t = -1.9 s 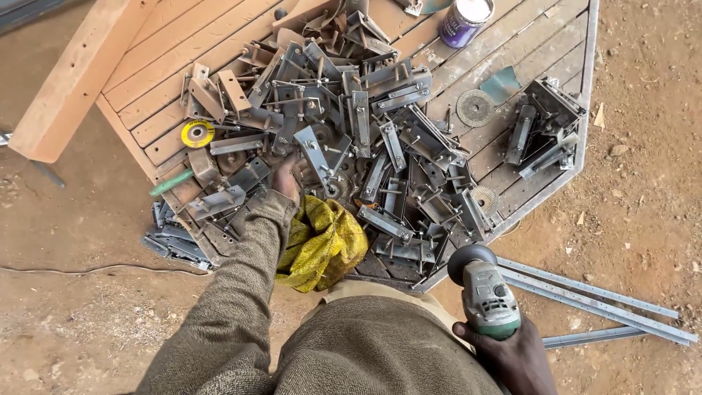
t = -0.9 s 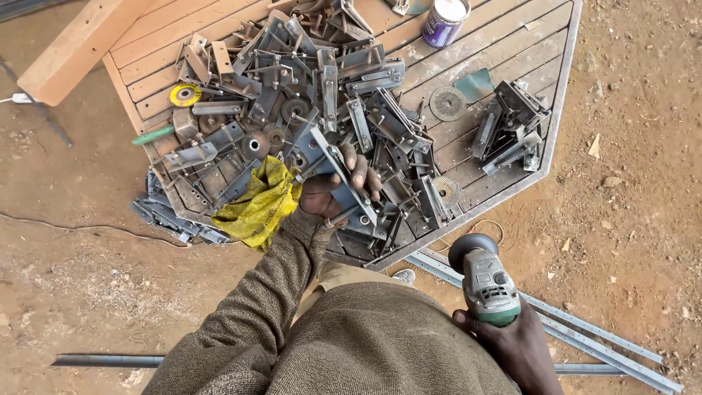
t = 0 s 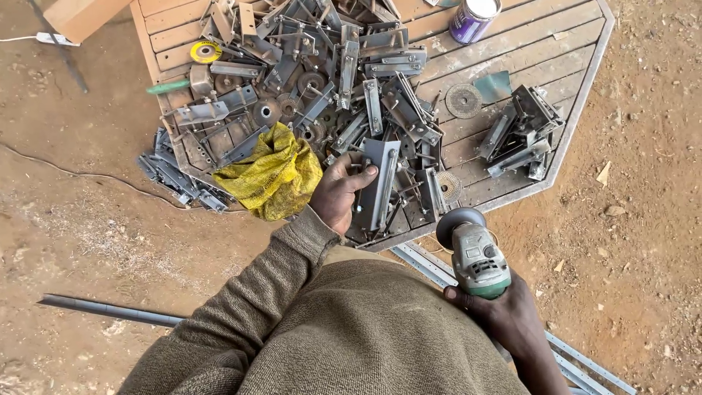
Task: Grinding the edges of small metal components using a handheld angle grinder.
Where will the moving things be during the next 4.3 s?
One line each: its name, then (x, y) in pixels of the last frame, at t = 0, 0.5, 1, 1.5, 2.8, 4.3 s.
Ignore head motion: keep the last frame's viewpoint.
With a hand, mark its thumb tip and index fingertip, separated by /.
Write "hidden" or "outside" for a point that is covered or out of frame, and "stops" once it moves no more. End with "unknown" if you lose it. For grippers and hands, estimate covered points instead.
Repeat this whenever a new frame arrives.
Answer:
green and grey angle grinder: (476, 256) (457, 251) (439, 242) (442, 243) (468, 219) (482, 239)
steel angle bracket with bolts: (378, 184) (381, 187) (411, 204) (414, 207) (400, 211) (413, 235)
left hand: (375, 171)/(371, 160) (348, 144)/(372, 161) (352, 146)/(406, 183) (359, 145)/(411, 184) (406, 206)/(411, 183) (419, 234)/(431, 211)
right hand: (448, 292)/(467, 280) (436, 295)/(453, 261) (413, 291)/(438, 261) (416, 294)/(437, 262) (432, 258)/(469, 237) (445, 264)/(480, 260)

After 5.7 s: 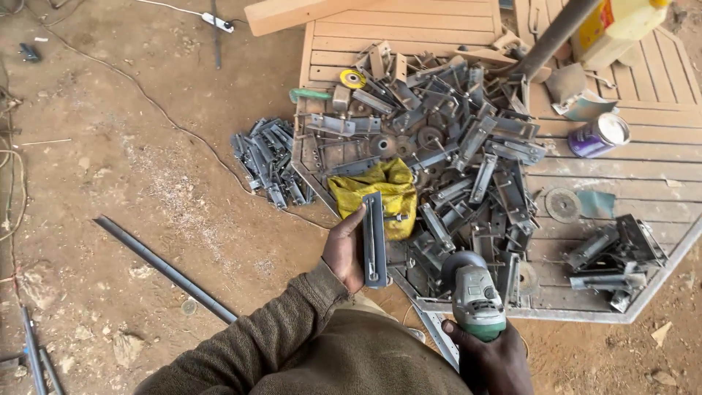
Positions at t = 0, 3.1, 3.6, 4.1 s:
green and grey angle grinder: (476, 297) hidden hidden (339, 218)
steel angle bracket with bolts: (374, 239) (246, 139) (243, 137) hidden
left hand: (362, 208)/(377, 221) (257, 147)/(245, 147) (259, 147)/(251, 152) (263, 188)/(260, 192)

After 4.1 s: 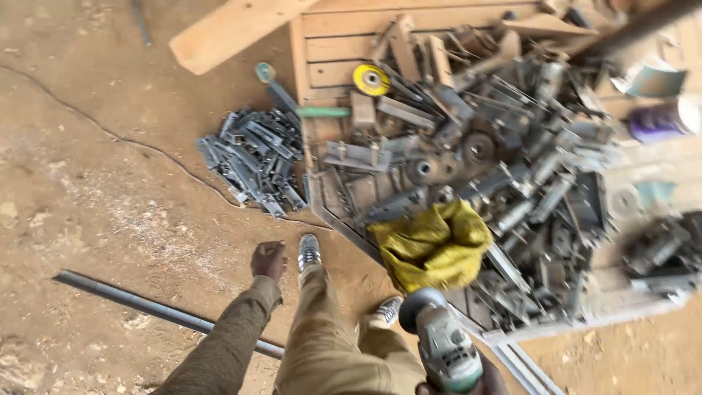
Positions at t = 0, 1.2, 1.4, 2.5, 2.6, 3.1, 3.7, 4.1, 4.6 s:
green and grey angle grinder: (444, 343) outside outside outside outside outside outside outside outside
steel angle bracket with bolts: (483, 189) (491, 175) (479, 166) (656, 340) (644, 342) (631, 337) (678, 367) (694, 368) (640, 338)
left hand: (284, 242)/(280, 245) (487, 186)/(472, 163) (480, 167)/(466, 155) (667, 353)/(661, 340) (650, 342)/(637, 337) (647, 334)/(638, 312) (683, 346)/(692, 335) (700, 349)/outside (661, 314)/(640, 294)
right hand: (416, 379)/(457, 337) outside outside outside outside outside outside outside outside

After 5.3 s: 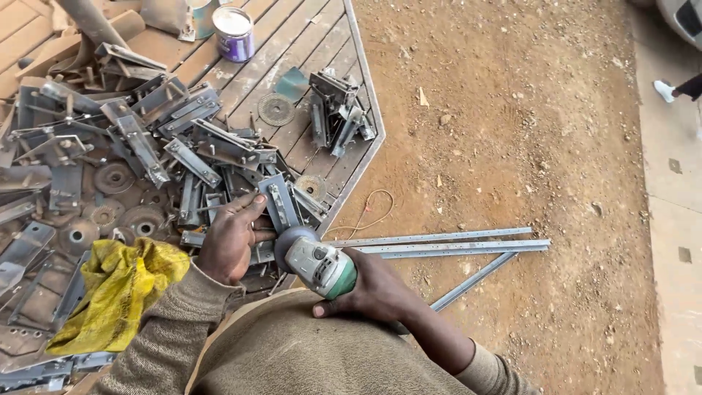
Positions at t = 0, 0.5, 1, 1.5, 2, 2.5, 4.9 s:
green and grey angle grinder: (318, 266) (340, 264) (340, 261) (311, 282) (226, 339) (170, 384) outside
steel angle bracket with bolts: (282, 211) (259, 210) (220, 238) (143, 332) outside outside hidden
left hand: (257, 196)/(269, 197) (232, 192)/(235, 190) (203, 254)/(195, 228) (92, 350)/(102, 324) outside outside outside
right hand: (312, 315)/(332, 268) (343, 310)/(346, 255) (343, 304)/(346, 279) (321, 327)/(320, 300) (228, 388)/(244, 349) outside/(184, 384) outside

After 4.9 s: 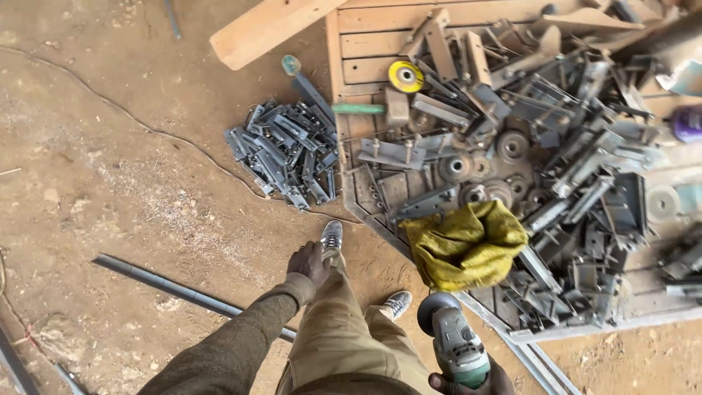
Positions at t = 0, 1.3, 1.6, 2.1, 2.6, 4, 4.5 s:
green and grey angle grinder: (457, 343) outside outside outside outside outside outside
narrow steel bracket with bolts: (546, 215) (546, 215) (539, 204) (575, 249) (585, 285) (665, 288) hidden
left hand: (328, 260)/(320, 250) (542, 235)/(540, 231) (532, 215)/(521, 208) (569, 252)/(563, 248) (619, 290)/(544, 260) (665, 308)/(638, 269) outside/(695, 174)
right hand: (429, 377)/(442, 350) outside outside outside outside outside outside

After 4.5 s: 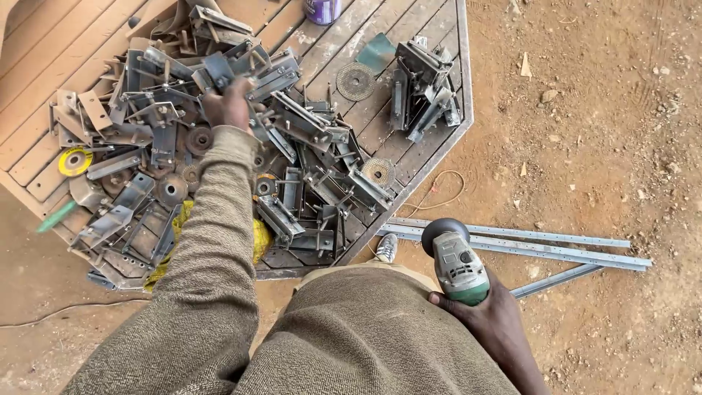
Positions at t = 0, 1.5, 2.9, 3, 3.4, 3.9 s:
green and grey angle grinder: (457, 264) (437, 237) (437, 269) (437, 271) (433, 276) (426, 275)
dark steel angle bracket with bolts: hidden (349, 205) (365, 229) (362, 235) (366, 228) (368, 239)
left hand: (250, 84)/(230, 85) (341, 181)/(348, 163) (359, 182)/(367, 193) (360, 184)/(369, 204) (372, 194)/(361, 199) (385, 209)/(369, 203)
right hand: (431, 296)/(454, 275) (406, 283)/(438, 256) (404, 311)/(433, 286) (408, 312)/(436, 288) (406, 321)/(431, 289) (402, 320)/(424, 286)

